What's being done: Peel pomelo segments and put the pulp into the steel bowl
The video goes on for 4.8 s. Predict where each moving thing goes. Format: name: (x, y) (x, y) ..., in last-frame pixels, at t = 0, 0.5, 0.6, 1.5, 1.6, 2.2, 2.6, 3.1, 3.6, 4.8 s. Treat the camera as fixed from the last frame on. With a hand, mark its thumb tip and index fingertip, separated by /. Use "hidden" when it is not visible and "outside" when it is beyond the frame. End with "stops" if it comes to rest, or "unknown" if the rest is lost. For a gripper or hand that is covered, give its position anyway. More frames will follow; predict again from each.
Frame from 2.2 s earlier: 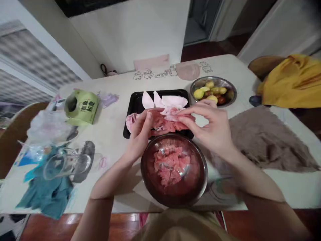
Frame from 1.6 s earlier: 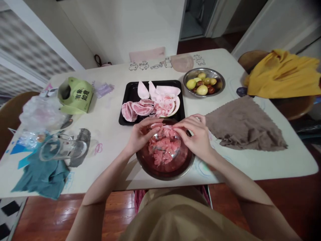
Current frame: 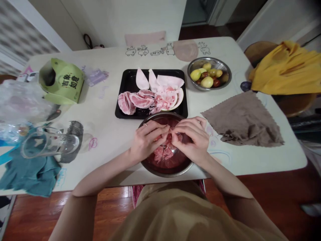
pink pomelo segment: (166, 137) (165, 137) (166, 136) (167, 136) (168, 136) (164, 134) (155, 131) (163, 128) (169, 128) (165, 127)
left hand: (167, 135)/(171, 130) (167, 136)/(171, 133) (166, 137)/(170, 133) (167, 141)/(172, 138) (167, 141)/(171, 138) (163, 136)/(163, 134) (161, 130)/(159, 126) (158, 125)/(158, 123) (165, 130)/(168, 125) (163, 128)/(163, 124)
right hand: (173, 130)/(173, 135) (175, 132)/(172, 136) (175, 133)/(173, 137) (178, 136)/(175, 138) (179, 134)/(178, 138) (184, 127)/(184, 132) (186, 105)/(181, 107) (164, 131)/(165, 120) (168, 130)/(171, 124) (173, 129)/(173, 125)

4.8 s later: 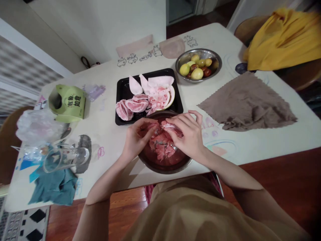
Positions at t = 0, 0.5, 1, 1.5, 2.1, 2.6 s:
pink pomelo segment: (160, 126) (158, 131) (157, 127) (155, 130) (156, 132) (153, 133)
left hand: (157, 128)/(157, 123) (169, 141)/(162, 115) (164, 132)/(159, 118) (166, 137)/(158, 125) (166, 139)/(160, 126) (163, 138)/(153, 121)
right hand: (167, 126)/(166, 123) (162, 132)/(160, 126) (168, 127)/(163, 122) (166, 131)/(162, 131) (170, 132)/(163, 132) (171, 134)/(164, 133)

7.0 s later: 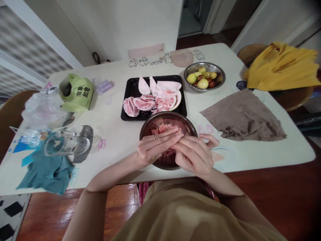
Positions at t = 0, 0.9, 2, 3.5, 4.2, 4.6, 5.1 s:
pink pomelo segment: (166, 141) (165, 139) (165, 136) (157, 126) (163, 120) (159, 123) (161, 125)
strip of pale pomelo membrane: hidden hidden hidden (184, 126) (170, 95) hidden hidden
left hand: (170, 147)/(181, 135) (168, 144)/(179, 134) (165, 143)/(177, 134) (167, 129)/(164, 121) (163, 125)/(161, 111) (165, 125)/(160, 109) (166, 129)/(167, 115)
right hand: (178, 145)/(168, 146) (175, 140)/(172, 143) (176, 140)/(177, 136) (190, 126)/(189, 127) (173, 97)/(169, 93) (167, 122)/(161, 116) (171, 126)/(167, 125)

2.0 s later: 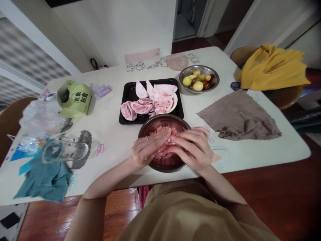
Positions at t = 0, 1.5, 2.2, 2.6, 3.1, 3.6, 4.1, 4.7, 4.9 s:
pink pomelo segment: (161, 139) (154, 129) (160, 123) (156, 126) (158, 128) (159, 133) (160, 134) stops
strip of pale pomelo membrane: hidden (181, 128) (166, 98) hidden hidden hidden hidden hidden hidden
left hand: (162, 146)/(173, 136) (163, 132)/(161, 124) (160, 127)/(158, 114) (162, 128)/(157, 112) (163, 131)/(164, 118) (161, 135)/(166, 122) (162, 137)/(169, 126) (163, 136)/(167, 122) (162, 136)/(167, 122)
right hand: (172, 143)/(173, 139) (186, 128)/(185, 129) (169, 100)/(165, 97) (164, 124)/(158, 119) (167, 129)/(163, 128) (164, 134)/(163, 134) (168, 134)/(166, 137) stops

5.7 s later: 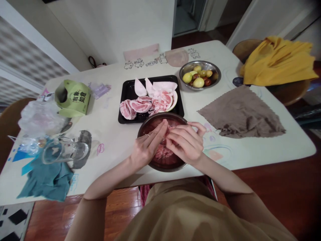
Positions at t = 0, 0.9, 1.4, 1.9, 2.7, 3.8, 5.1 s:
pink pomelo segment: (161, 135) (165, 135) (162, 137) (158, 129) (160, 130) (163, 138) (160, 137)
left hand: (159, 138)/(169, 125) (163, 137)/(167, 124) (169, 139)/(170, 129) (161, 132)/(161, 121) (156, 136)/(154, 130) (164, 146)/(166, 132) (162, 136)/(165, 133)
right hand: (168, 135)/(168, 139) (179, 130)/(179, 135) (176, 129)/(176, 133) (178, 110)/(178, 114) (174, 119)/(169, 116) (180, 126)/(172, 130) (167, 138)/(165, 136)

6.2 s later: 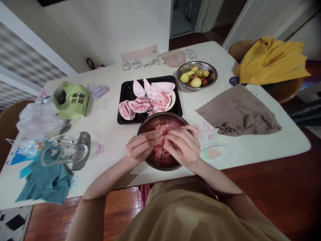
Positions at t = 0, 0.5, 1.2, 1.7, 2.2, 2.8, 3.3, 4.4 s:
pink pomelo segment: (159, 140) (159, 138) (161, 136) (160, 136) (162, 133) (162, 137) (163, 138) (164, 141)
left hand: (156, 141)/(162, 139) (155, 136)/(158, 133) (166, 141)/(163, 126) (165, 137)/(165, 128) (164, 135)/(165, 125) (156, 137)/(165, 131) (160, 140)/(169, 135) (159, 149)/(168, 145)
right hand: (165, 137)/(163, 140) (166, 138)/(162, 136) (167, 131)/(167, 131) (167, 132)/(165, 132) (169, 129)/(167, 131) (171, 135)/(167, 135) (172, 136)/(167, 136) (168, 137)/(167, 140)

